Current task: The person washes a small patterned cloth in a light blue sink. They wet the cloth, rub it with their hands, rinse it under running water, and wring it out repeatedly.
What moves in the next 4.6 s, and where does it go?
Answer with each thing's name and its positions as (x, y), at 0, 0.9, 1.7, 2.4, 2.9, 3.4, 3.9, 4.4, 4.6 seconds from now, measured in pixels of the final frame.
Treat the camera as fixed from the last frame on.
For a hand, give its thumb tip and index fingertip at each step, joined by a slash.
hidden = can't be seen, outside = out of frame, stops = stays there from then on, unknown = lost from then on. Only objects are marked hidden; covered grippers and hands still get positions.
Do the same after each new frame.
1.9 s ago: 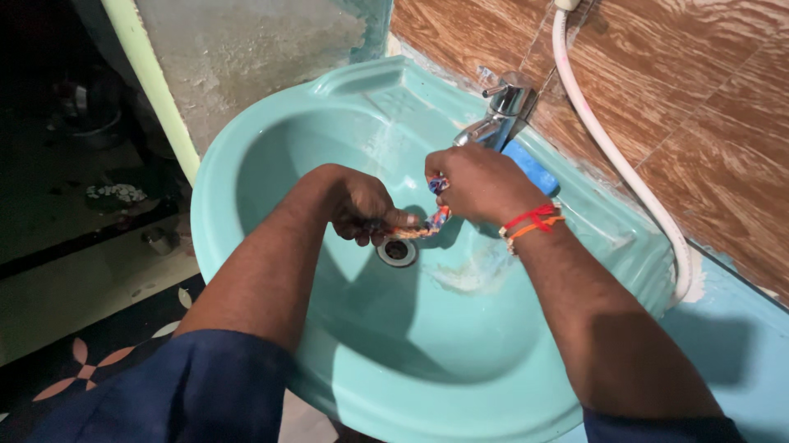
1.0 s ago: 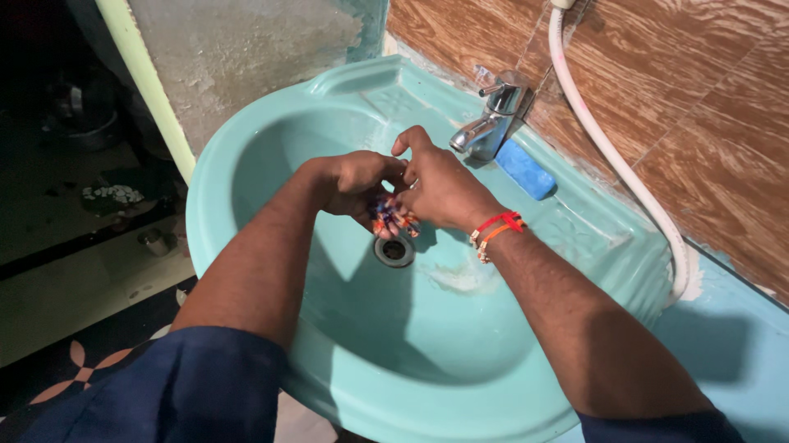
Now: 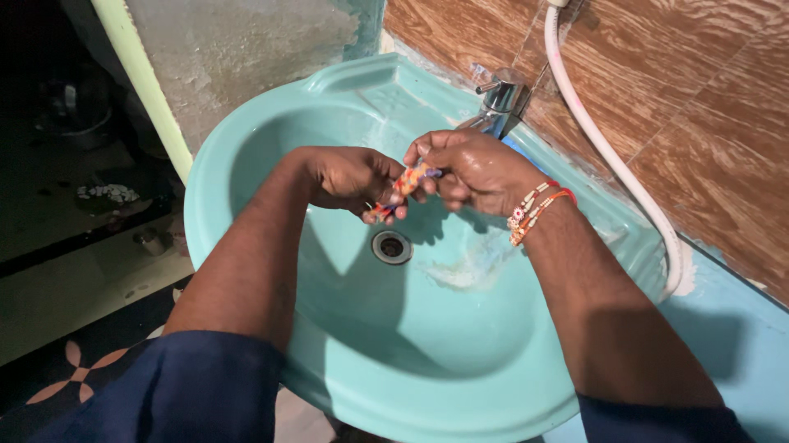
small orange and blue patterned cloth: (406, 185) (414, 200) (424, 175) (429, 163) (401, 147) (391, 151) (417, 153) (420, 164) (417, 167)
left hand: (400, 203)/(413, 201) (412, 213)/(409, 226) (409, 188)/(413, 187) (418, 173)/(406, 177) (403, 150)/(384, 170) (392, 141)/(384, 159) (410, 157)/(412, 183) (413, 169)/(397, 167) (416, 166)/(401, 168)
right hand: (418, 154)/(408, 161) (413, 179)/(423, 178) (422, 165)/(440, 197) (434, 150)/(438, 182) (424, 162)/(410, 134) (418, 153)/(404, 130) (418, 148)/(433, 149) (424, 145)/(431, 180) (428, 151)/(440, 182)

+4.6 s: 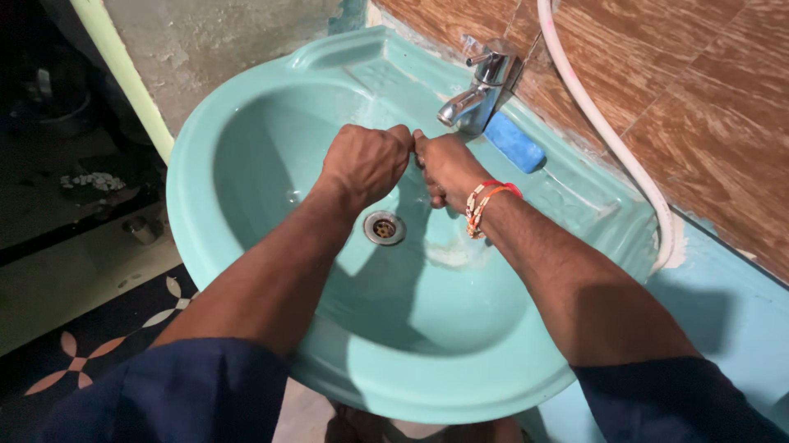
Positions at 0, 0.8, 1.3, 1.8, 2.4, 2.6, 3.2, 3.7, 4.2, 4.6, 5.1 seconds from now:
small orange and blue patterned cloth: (405, 149) (391, 164) (373, 148) (380, 160) (376, 132) (388, 126) (396, 148) (415, 152) (415, 152) (395, 169) (371, 161)
left hand: (404, 148)/(388, 151) (381, 176)/(377, 181) (367, 169)/(375, 190) (381, 153)/(383, 191) (371, 125)/(389, 155) (381, 138)/(406, 159) (392, 172)/(389, 180) (395, 156)/(386, 151) (390, 149)/(387, 142) (367, 172)/(377, 169) (358, 167)/(362, 181)
right hand: (416, 132)/(429, 164) (396, 158)/(392, 172) (386, 142)/(380, 135) (388, 135)/(386, 132) (399, 133)/(386, 121) (402, 127)/(383, 112) (404, 137)/(416, 148) (419, 144)/(430, 165) (419, 157)/(428, 167) (399, 158)/(398, 174) (372, 174)/(378, 162)

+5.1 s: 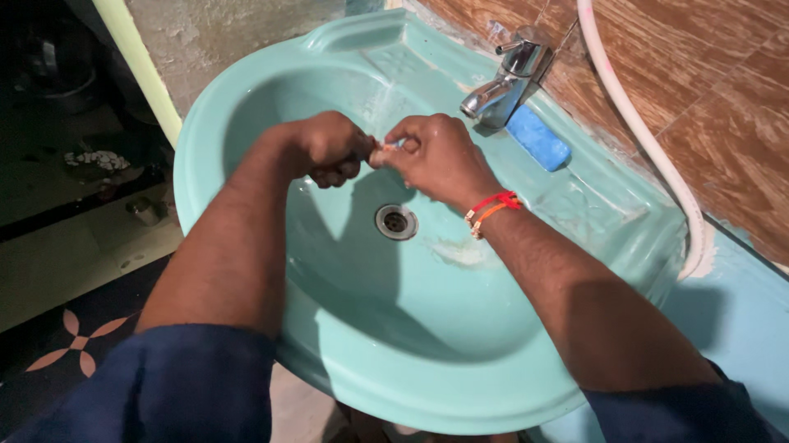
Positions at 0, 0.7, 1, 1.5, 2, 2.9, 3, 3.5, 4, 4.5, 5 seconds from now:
small orange and blue patterned cloth: (383, 148) (377, 179) (390, 154) (420, 152) (429, 143) (385, 144) (378, 139) (370, 153) (361, 157) (386, 151) (392, 134)
left hand: (369, 153)/(372, 168) (374, 191)/(375, 203) (377, 180)/(383, 185) (388, 148)/(406, 140) (401, 139)/(408, 123) (385, 102)/(353, 151) (385, 91)/(353, 151) (346, 62)/(353, 108) (355, 125)/(357, 129) (383, 156)/(389, 133) (390, 146)/(402, 133)
right hand: (384, 161)/(390, 149) (382, 180)/(403, 178) (392, 149)/(409, 166) (422, 130)/(432, 159) (429, 138)/(437, 151) (397, 157)/(393, 143) (388, 154)/(387, 148) (374, 151)/(378, 155) (390, 150)/(397, 154) (408, 121)/(405, 128) (393, 129)/(399, 107)

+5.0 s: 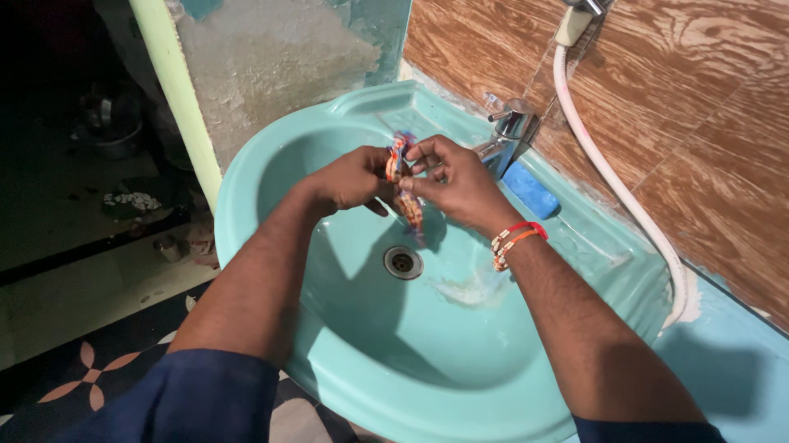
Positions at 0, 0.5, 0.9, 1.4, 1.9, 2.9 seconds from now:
small orange and blue patterned cloth: (403, 185) (402, 195) (421, 179) (432, 233) (493, 268) (530, 347)
left hand: (401, 195)/(411, 184) (395, 183)/(400, 169) (374, 167)/(389, 164) (345, 162)/(354, 146) (343, 218)/(340, 203) (338, 238)/(336, 228)
right hand: (404, 181)/(410, 163) (412, 178)/(416, 173) (435, 137)/(433, 133) (414, 166)/(412, 161) (492, 206)/(483, 193) (590, 313)/(576, 326)

